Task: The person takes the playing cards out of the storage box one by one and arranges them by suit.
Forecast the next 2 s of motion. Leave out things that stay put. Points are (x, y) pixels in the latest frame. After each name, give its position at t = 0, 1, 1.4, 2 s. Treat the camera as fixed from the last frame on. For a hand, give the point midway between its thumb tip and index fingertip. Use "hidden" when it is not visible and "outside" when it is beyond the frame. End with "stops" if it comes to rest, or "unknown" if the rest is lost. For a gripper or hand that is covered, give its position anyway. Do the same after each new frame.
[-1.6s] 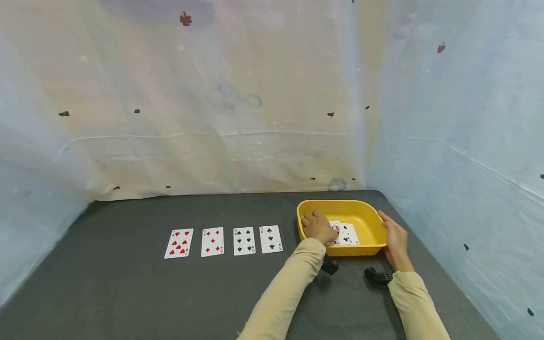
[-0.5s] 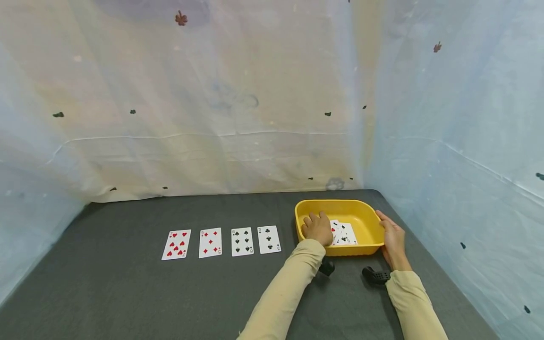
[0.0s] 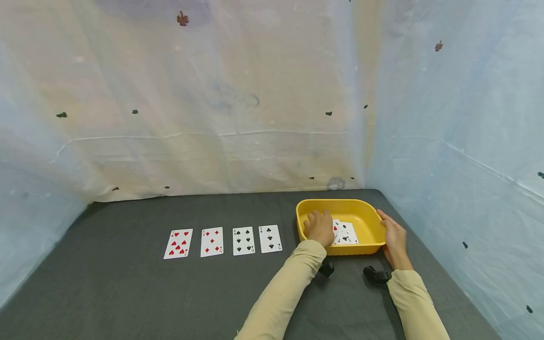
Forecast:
ten of hearts card: (334, 231) (338, 222) (340, 219) (339, 214)
left hand: (326, 226) (334, 219) stops

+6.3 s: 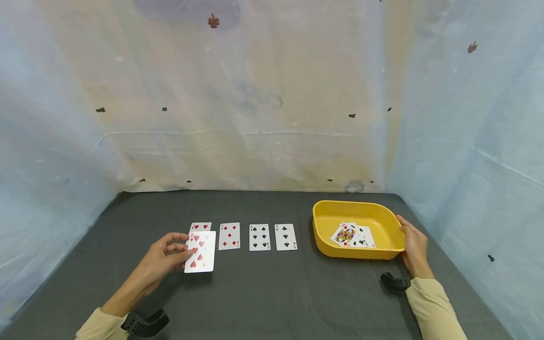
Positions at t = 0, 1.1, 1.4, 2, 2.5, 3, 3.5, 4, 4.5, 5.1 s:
ten of hearts card: (201, 251) (186, 277) (185, 277) (186, 274) stops
left hand: (187, 245) (173, 274) (173, 276) (173, 276) (179, 267) (198, 251) (220, 240) (246, 233) (273, 224) (302, 219)

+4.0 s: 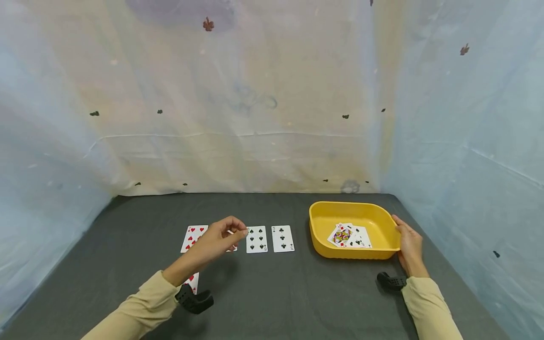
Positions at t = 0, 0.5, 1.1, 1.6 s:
left hand: (243, 235) (270, 225) (299, 220) (316, 221)

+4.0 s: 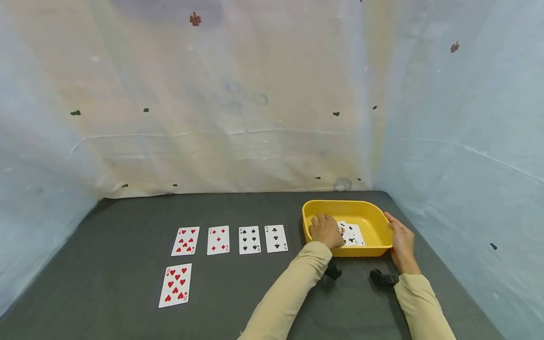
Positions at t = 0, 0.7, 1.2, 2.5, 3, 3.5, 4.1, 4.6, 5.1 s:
queen of diamonds card: (341, 230) (342, 231) (342, 231) (346, 224) (347, 222) (347, 217) (344, 216) (340, 217) (328, 216)
left hand: (334, 235) (333, 234) (334, 233) (338, 224) (337, 222) (338, 218) (334, 212) (328, 211) (318, 208)

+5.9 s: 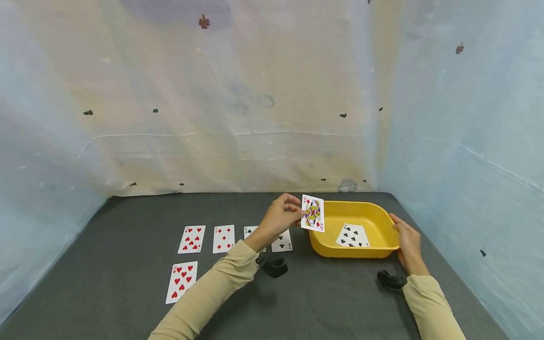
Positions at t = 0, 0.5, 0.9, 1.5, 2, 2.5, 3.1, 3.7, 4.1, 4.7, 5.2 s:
queen of diamonds card: (313, 213) (294, 217) (277, 221) (255, 229) (233, 241) (219, 264) (217, 273) (219, 279) stops
left hand: (300, 209) (281, 212) (263, 217) (241, 224) (221, 236) (208, 257) (206, 268) (206, 271) (211, 266) (234, 250) (258, 236)

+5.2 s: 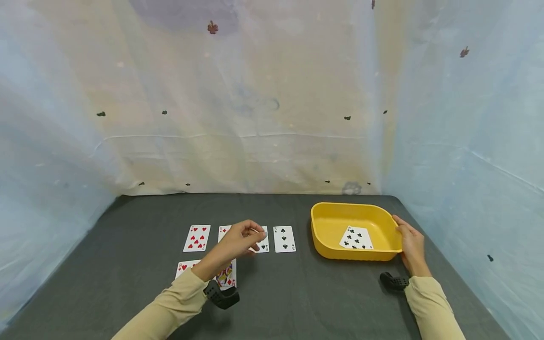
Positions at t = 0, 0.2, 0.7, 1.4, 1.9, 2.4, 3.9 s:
left hand: (262, 235) (275, 230) (304, 217) (336, 213) (346, 225) (352, 236) (346, 235)

